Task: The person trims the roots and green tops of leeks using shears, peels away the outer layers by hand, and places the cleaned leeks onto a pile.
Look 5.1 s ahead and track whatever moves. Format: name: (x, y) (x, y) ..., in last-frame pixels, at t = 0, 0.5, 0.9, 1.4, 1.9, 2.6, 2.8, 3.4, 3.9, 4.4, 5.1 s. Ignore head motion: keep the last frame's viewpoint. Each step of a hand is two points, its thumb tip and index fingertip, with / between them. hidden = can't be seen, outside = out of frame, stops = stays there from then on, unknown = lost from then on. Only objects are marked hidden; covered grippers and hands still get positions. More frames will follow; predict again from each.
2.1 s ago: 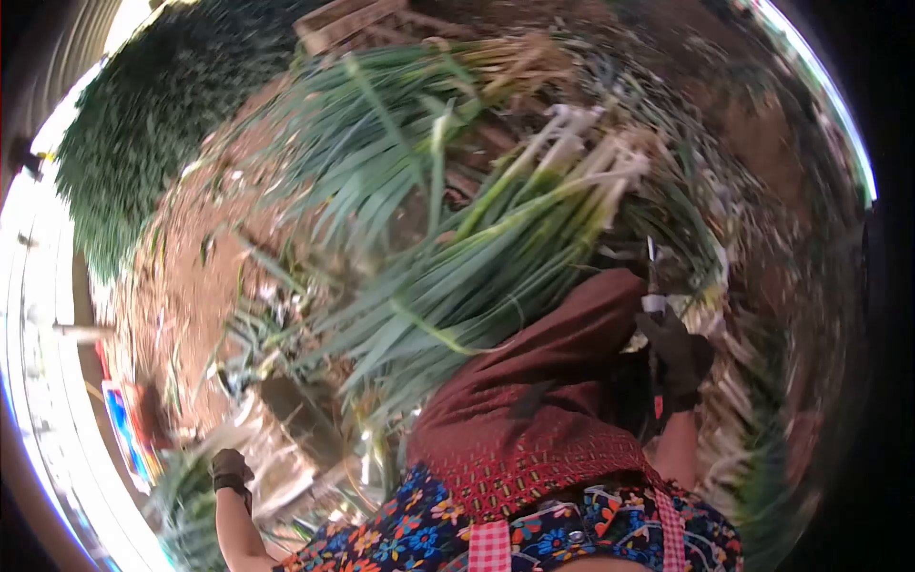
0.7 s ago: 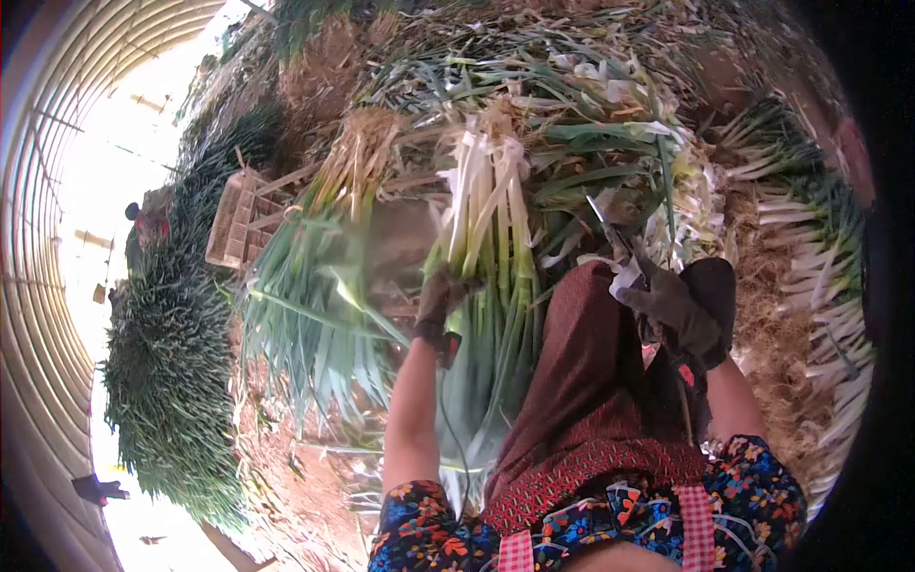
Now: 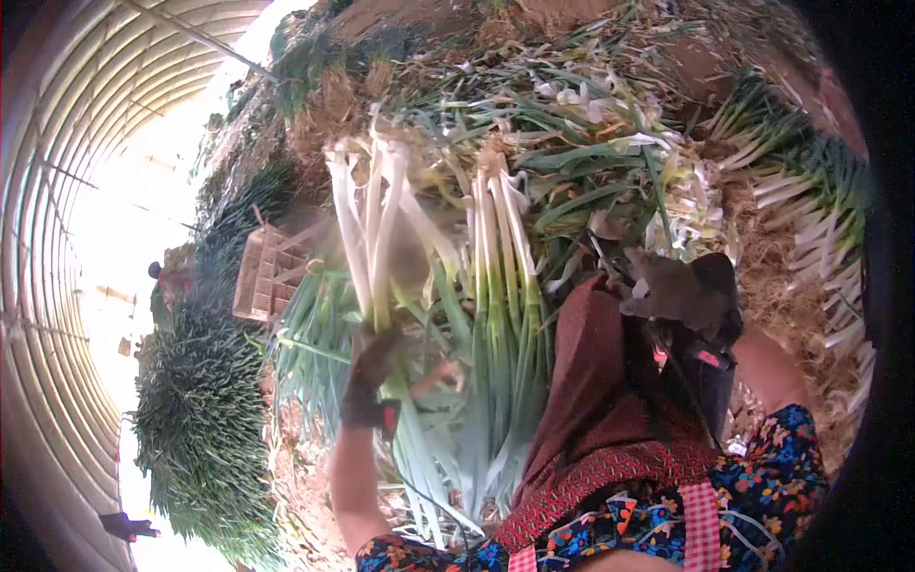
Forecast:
small bunch of white-stemmed leeks: (379, 297) (426, 365) (441, 406) (441, 415) (454, 405) (474, 409) (469, 408) (489, 402) (484, 395) (496, 360) (799, 85)
left hand: (406, 328)/(406, 320) (447, 412)/(445, 402) (457, 456)/(461, 443) (461, 460)/(458, 453) (469, 444)/(467, 435) (486, 452)/(473, 441) (475, 449)/(461, 438) (481, 437)/(470, 419) (467, 422)/(459, 417) (479, 400)/(467, 366) (791, 201)/(800, 127)
right hand: (630, 309)/(629, 246) (499, 217)/(494, 153) (478, 261)/(457, 221) (569, 106)/(561, 88) (561, 213)/(563, 207) (600, 151)/(603, 142) (616, 154)/(609, 120) (607, 215)/(597, 197) (665, 156)/(651, 146) (671, 201)/(671, 178) (746, 141)/(765, 102)

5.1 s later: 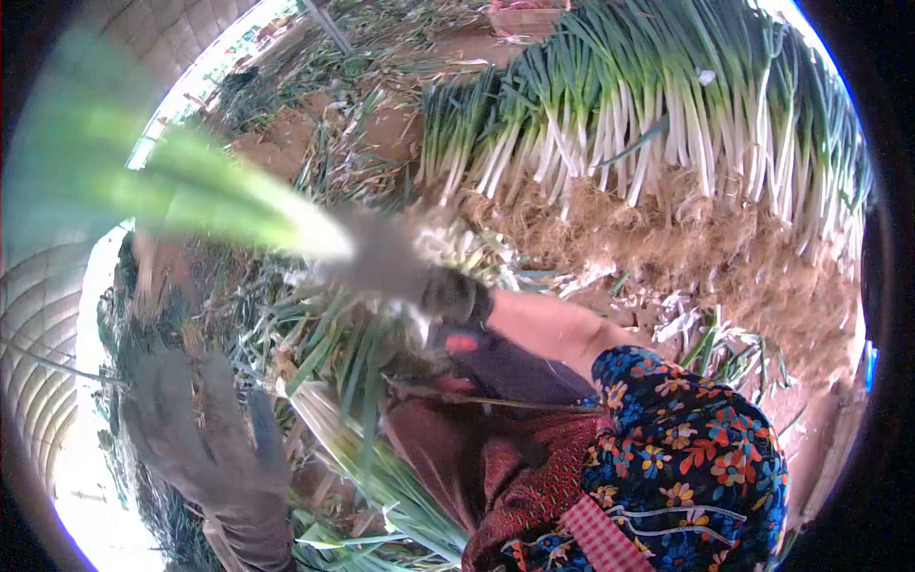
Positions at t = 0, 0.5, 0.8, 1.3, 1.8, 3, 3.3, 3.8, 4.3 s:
small bunch of white-stemmed leeks: (272, 214) (493, 129) hidden hidden hidden hidden hidden hidden hidden
thick bunch of white-stemmed leeks: (350, 450) (350, 450) (350, 450) (353, 448) (350, 445) (350, 440) (345, 446) (283, 503) (301, 501)
left hand: (245, 391)/(209, 352) (345, 494)/(334, 489) (351, 457)/(340, 462) (347, 443)/(348, 448) (357, 431)/(342, 446) (358, 436)/(350, 444) (351, 439)/(352, 440) (297, 501)/(290, 490) (315, 502)/(308, 489)
right hand: (324, 265)/(318, 213) (432, 222)/(424, 207) (421, 356)/(404, 340) (415, 377)/(395, 362) (414, 382)/(393, 367) (403, 390)/(382, 373) (405, 387)/(385, 368) (382, 413)/(364, 392) (315, 475)/(312, 474)

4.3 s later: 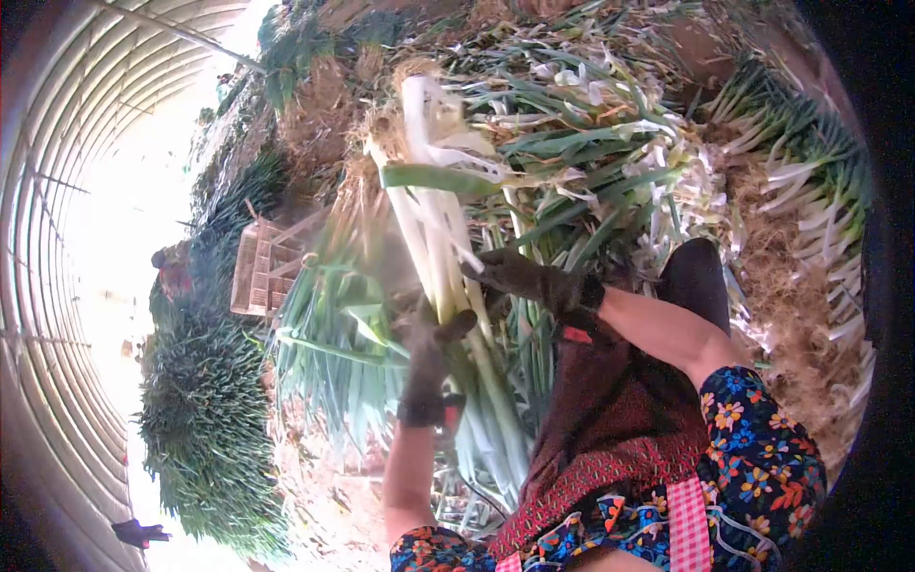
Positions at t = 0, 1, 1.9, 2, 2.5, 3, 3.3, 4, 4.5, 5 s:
thick bunch of white-stemmed leeks: (448, 297) (584, 316) (620, 322) (620, 319) (616, 324) (596, 313) (581, 304) (588, 303) (590, 309) (594, 312)
left hand: (468, 313)/(460, 287) (601, 330)/(578, 300) (610, 338)/(604, 324) (610, 339)/(604, 322) (608, 337)/(600, 323) (606, 328)/(588, 300) (592, 323)/(582, 298) (597, 329)/(579, 290) (600, 334)/(582, 283) (604, 338)/(589, 281)
right hand: (468, 273)/(459, 268) (634, 219)/(639, 218) (672, 242)/(669, 216) (677, 235)/(674, 208) (689, 178)/(678, 160) (733, 58)/(731, 37) (695, 196)/(692, 171) (740, 139)/(738, 113) (663, 177)/(657, 154) (699, 140)/(698, 132)

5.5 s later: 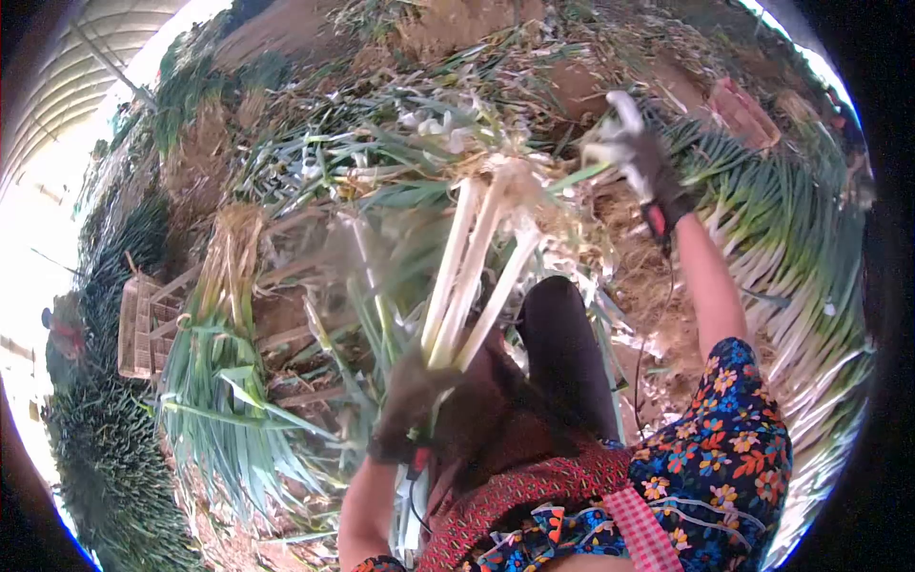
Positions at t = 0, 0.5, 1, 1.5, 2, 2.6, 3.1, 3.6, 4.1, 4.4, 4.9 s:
thick bunch of white-stemmed leeks: (446, 355) (452, 355) (452, 358) (451, 331) (465, 308) hidden (841, 401) hidden hidden hidden hidden
single leek: (382, 307) (382, 307) (382, 307) (382, 307) (382, 307) (382, 307) (382, 307) (382, 307) (381, 309) (274, 262) (332, 360)
left hand: (460, 377)/(444, 340) (462, 380)/(441, 333) (465, 382)/(440, 328) (462, 366)/(456, 352) (407, 377)/(406, 379) (737, 307)/(737, 298) (613, 297)/(616, 289) (365, 383)/(360, 368) (396, 327)/(386, 331) (287, 275)/(284, 274) (343, 384)/(342, 376)
right hand: (607, 170)/(609, 141) (526, 184)/(526, 145) (621, 124)/(621, 112) (537, 283)/(527, 262) (494, 305)/(485, 285) unknown

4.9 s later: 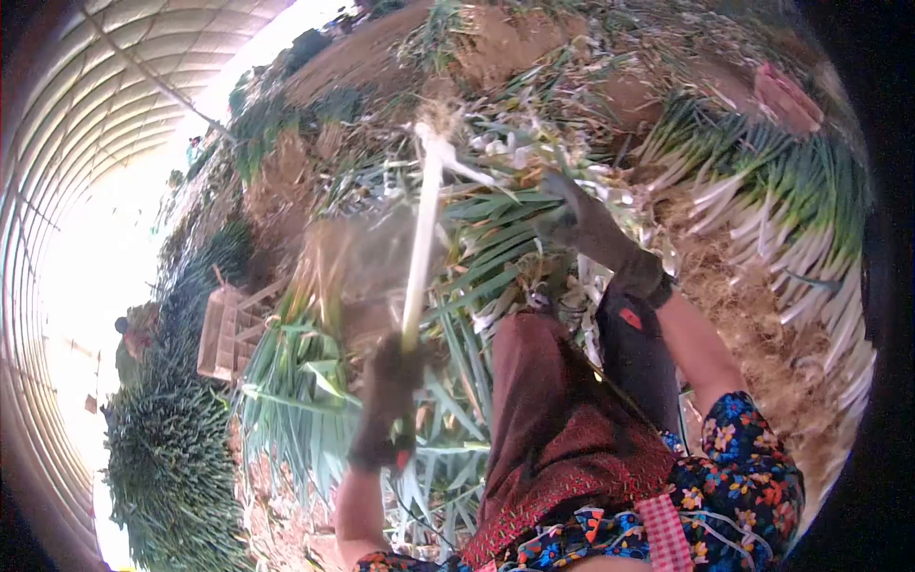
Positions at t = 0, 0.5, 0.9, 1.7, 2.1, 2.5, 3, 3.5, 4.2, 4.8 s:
metal shears: (540, 297) (540, 297) (540, 297) (540, 297) (540, 297) (540, 297) (540, 297) (540, 297) (501, 304) (518, 297)
single leek: (410, 332) (465, 389) (455, 347) hidden hidden hidden hidden hidden hidden hidden
bundle of unpeeled leeks: (300, 336) (300, 336) (300, 336) (300, 336) (300, 336) (300, 336) (300, 336) (300, 336) (315, 338) (348, 349)
left hand: (418, 349)/(418, 344) (468, 421)/(471, 413) (457, 371)/(448, 364) (580, 264)/(600, 213) (507, 285)/(506, 259) (396, 437)/(389, 425) (425, 480)/(415, 474) (350, 426)/(344, 418) (274, 325)/(262, 328) (276, 325)/(275, 323)
right hand: (541, 234)/(550, 169) (600, 146)/(606, 127) (605, 255)/(598, 226) unknown

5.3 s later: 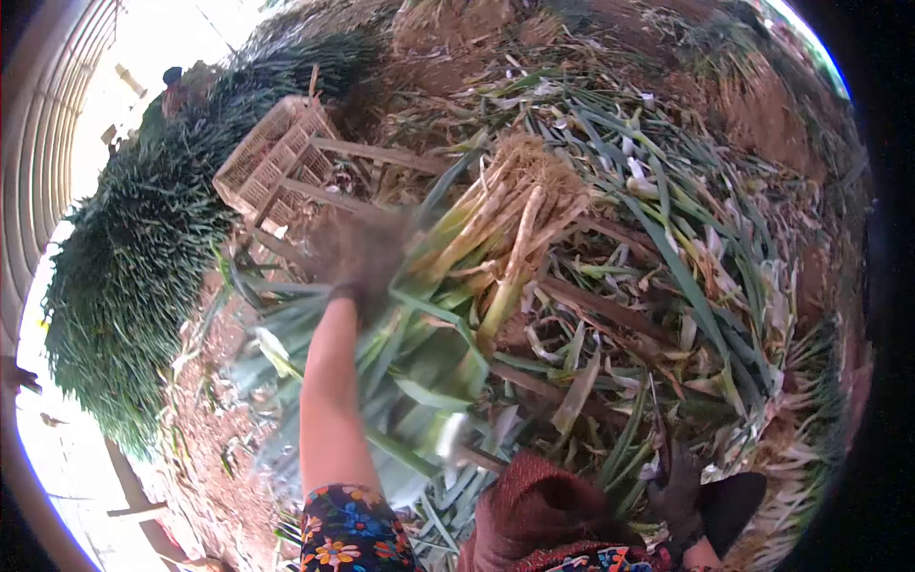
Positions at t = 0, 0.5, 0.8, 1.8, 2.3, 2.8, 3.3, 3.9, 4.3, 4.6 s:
metal shears: (661, 436) (670, 452) (670, 472) (688, 538) (649, 516) (634, 537) (680, 519) (689, 482) (678, 482) (676, 481)
bundle of unpeeled leeks: (429, 293) (535, 366) (562, 384) (545, 388) (549, 369) (547, 366) (570, 377) (595, 397) (555, 353) (540, 341)
left hand: (384, 256)/(376, 247) (524, 364)/(522, 355) (607, 451)/(610, 419) (616, 493)/(613, 475) (618, 459)/(592, 451) (605, 460)/(592, 444) (654, 410)/(660, 402) (671, 469)/(661, 462) (624, 436)/(619, 424) (609, 428)/(598, 414)
right hand: (653, 481)/(677, 446) (656, 494)/(688, 446) (652, 502)/(684, 464) outside/(699, 524) (639, 554)/(671, 512) (632, 562)/(660, 520) (654, 563)/(684, 520) (666, 518)/(687, 481) (668, 498)/(696, 454) (666, 503)/(693, 458)

